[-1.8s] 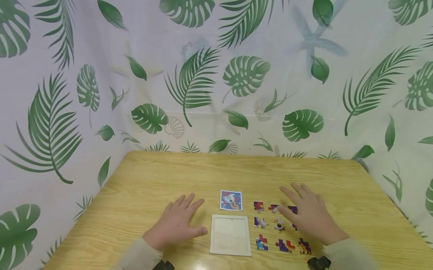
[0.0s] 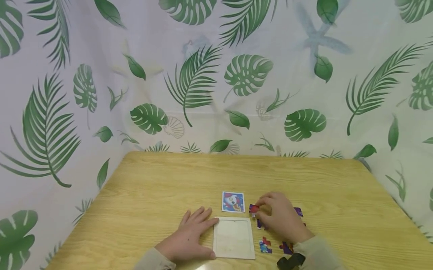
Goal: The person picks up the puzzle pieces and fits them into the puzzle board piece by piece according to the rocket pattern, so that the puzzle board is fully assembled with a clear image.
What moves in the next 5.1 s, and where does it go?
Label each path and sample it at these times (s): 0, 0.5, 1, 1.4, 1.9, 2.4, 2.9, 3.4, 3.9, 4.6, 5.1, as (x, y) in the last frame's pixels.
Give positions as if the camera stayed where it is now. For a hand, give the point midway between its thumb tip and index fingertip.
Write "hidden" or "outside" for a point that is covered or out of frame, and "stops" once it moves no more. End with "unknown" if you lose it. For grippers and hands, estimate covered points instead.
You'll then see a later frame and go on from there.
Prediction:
red and purple corner puzzle piece: (254, 210) (238, 217) (225, 225) (221, 225) stops
purple, red and white edge puzzle piece: (279, 209) (279, 209) (279, 209) (279, 209) (279, 209) (279, 209) (279, 209) (279, 209) (278, 208) (279, 209) (263, 209)
right hand: (258, 203) (244, 212) (233, 217) (229, 218) (229, 218) (238, 209) (268, 196) (280, 200) (280, 203) (280, 202) (266, 203)

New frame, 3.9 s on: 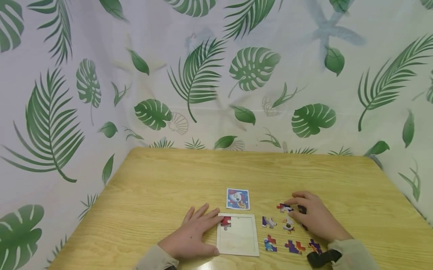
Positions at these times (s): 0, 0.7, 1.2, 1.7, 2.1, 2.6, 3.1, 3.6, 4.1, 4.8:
purple, red and white edge puzzle piece: (285, 207) (285, 207) (269, 208) (242, 215) (238, 220) stops
right hand: (286, 201) (287, 201) (271, 202) (248, 209) (244, 213) (243, 214) (242, 215) (243, 214) (255, 202) (304, 200)

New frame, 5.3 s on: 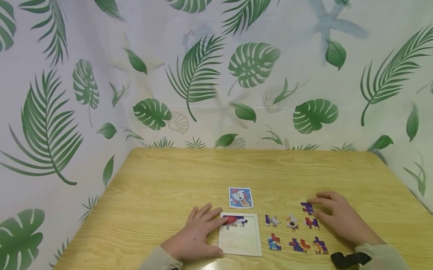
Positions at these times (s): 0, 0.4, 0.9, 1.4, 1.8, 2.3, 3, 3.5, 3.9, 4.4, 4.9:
purple corner puzzle piece: (307, 208) (307, 207) (308, 208) (300, 204) (275, 207) (251, 219) stops
right hand: (307, 200) (306, 201) (307, 201) (299, 197) (278, 202) (257, 212) (254, 215) (254, 216) (261, 210) (275, 212) (274, 213)

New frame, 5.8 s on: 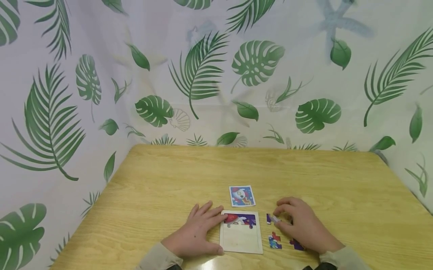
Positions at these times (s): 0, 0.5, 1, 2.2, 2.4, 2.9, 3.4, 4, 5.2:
white and purple edge puzzle piece: (272, 218) (258, 220) (233, 227) (230, 229) stops
right hand: (275, 212) (262, 213) (241, 220) (237, 222) (238, 221) (236, 219) (239, 216) (270, 204) (294, 213)

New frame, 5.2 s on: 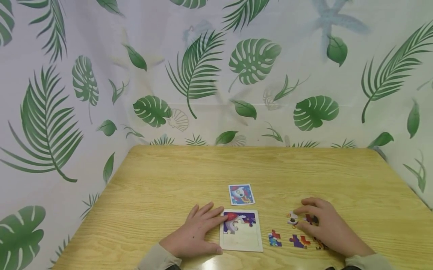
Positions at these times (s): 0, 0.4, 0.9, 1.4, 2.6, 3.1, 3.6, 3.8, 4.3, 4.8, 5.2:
white center puzzle piece with black nose: (293, 218) (292, 218) (292, 217) (278, 218) (239, 228) stops
right hand: (294, 211) (294, 212) (293, 211) (280, 212) (247, 221) (245, 221) (246, 222) (246, 222) (247, 219) (259, 211) (278, 207)

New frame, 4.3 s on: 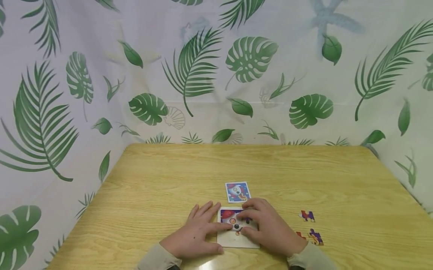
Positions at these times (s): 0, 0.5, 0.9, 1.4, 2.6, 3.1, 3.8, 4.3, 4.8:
red and purple edge puzzle piece: (308, 215) (308, 215) (308, 215) (308, 215) (307, 215) (307, 216) (283, 213) (253, 220) (247, 224)
right hand: (244, 216) (256, 208) (274, 203) (302, 203) (306, 209) (306, 209) (284, 206) (260, 214) (254, 219)

